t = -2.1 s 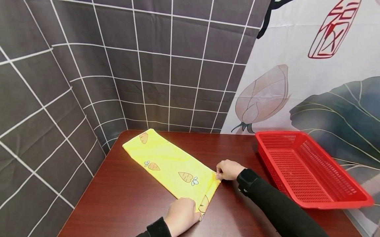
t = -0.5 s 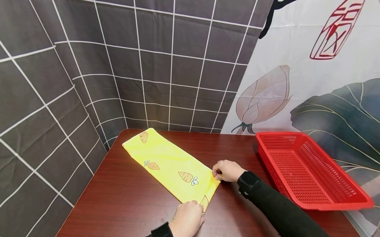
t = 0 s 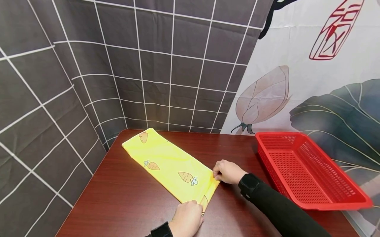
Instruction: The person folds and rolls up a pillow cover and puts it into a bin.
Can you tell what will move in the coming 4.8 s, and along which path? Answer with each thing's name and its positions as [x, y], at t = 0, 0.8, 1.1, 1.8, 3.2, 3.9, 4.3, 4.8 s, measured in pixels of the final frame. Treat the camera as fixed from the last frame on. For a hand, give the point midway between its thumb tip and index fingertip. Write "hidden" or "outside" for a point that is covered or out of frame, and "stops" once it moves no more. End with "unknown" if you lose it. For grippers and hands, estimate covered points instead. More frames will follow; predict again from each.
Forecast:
yellow carrot-print pillow cover: [172, 167] [173, 167] [173, 167] [176, 169] [180, 171] stops
left hand: [203, 221] [204, 220] [203, 218] [204, 224] [207, 231] [203, 226] [203, 221] [206, 230]
right hand: [218, 181] [220, 184] [220, 183] [223, 187] stops

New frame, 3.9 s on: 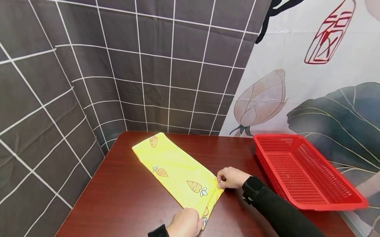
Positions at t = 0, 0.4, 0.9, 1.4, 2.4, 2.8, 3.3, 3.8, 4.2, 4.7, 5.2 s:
yellow carrot-print pillow cover: [179, 172] [179, 172] [179, 171] [179, 171] [180, 171] [180, 171] [180, 171] [181, 171] [187, 170] [192, 171] [192, 171]
left hand: [202, 226] [202, 222] [205, 230] [203, 226] [200, 221] [202, 222] [198, 218] [197, 214] stops
right hand: [222, 188] [222, 187] [222, 187] [223, 186] [223, 191] [222, 191] [222, 191] [222, 191] [227, 194] [228, 196] [225, 199]

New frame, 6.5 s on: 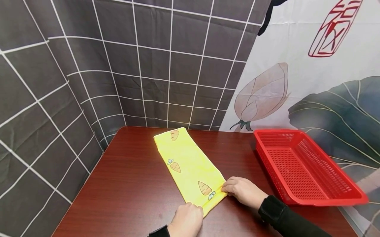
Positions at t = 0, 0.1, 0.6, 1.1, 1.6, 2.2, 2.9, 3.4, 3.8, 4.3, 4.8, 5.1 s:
left hand: [200, 218] [200, 219] [198, 218] [199, 221] [199, 220] [196, 216] [197, 209] [201, 216] [206, 222] [201, 218] [198, 217] [198, 216]

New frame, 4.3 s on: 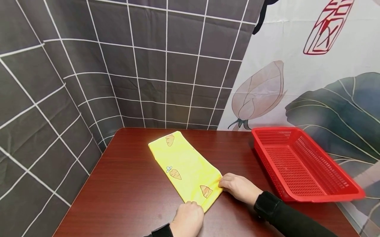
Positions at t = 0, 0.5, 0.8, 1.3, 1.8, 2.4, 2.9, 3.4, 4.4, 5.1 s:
left hand: [200, 217] [197, 215] [197, 215] [197, 214] [195, 214] [195, 212] [201, 217] [197, 211] [176, 208] [175, 205]
right hand: [223, 190] [223, 190] [223, 191] [223, 190] [225, 189] [223, 188] [225, 189] [225, 189] [215, 205] [215, 211]

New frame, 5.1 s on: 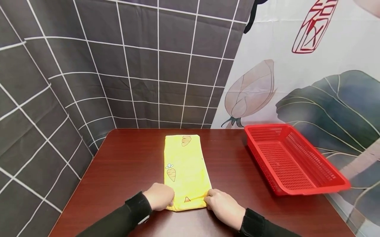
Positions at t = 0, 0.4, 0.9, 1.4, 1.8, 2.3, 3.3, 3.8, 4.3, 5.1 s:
left hand: [171, 205] [171, 201] [172, 204] [172, 204] [173, 203] [171, 214] [173, 205] stops
right hand: [211, 208] [211, 208] [214, 209] [214, 207] [213, 204] [213, 211] [212, 204] [213, 204] [212, 200] [213, 198]

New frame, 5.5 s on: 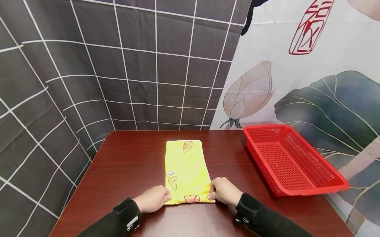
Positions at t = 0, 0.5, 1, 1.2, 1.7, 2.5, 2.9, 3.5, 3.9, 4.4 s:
left hand: [171, 202] [169, 199] [173, 208] [173, 208] [172, 202] [171, 202] [171, 202] [173, 202] [175, 201] [175, 195]

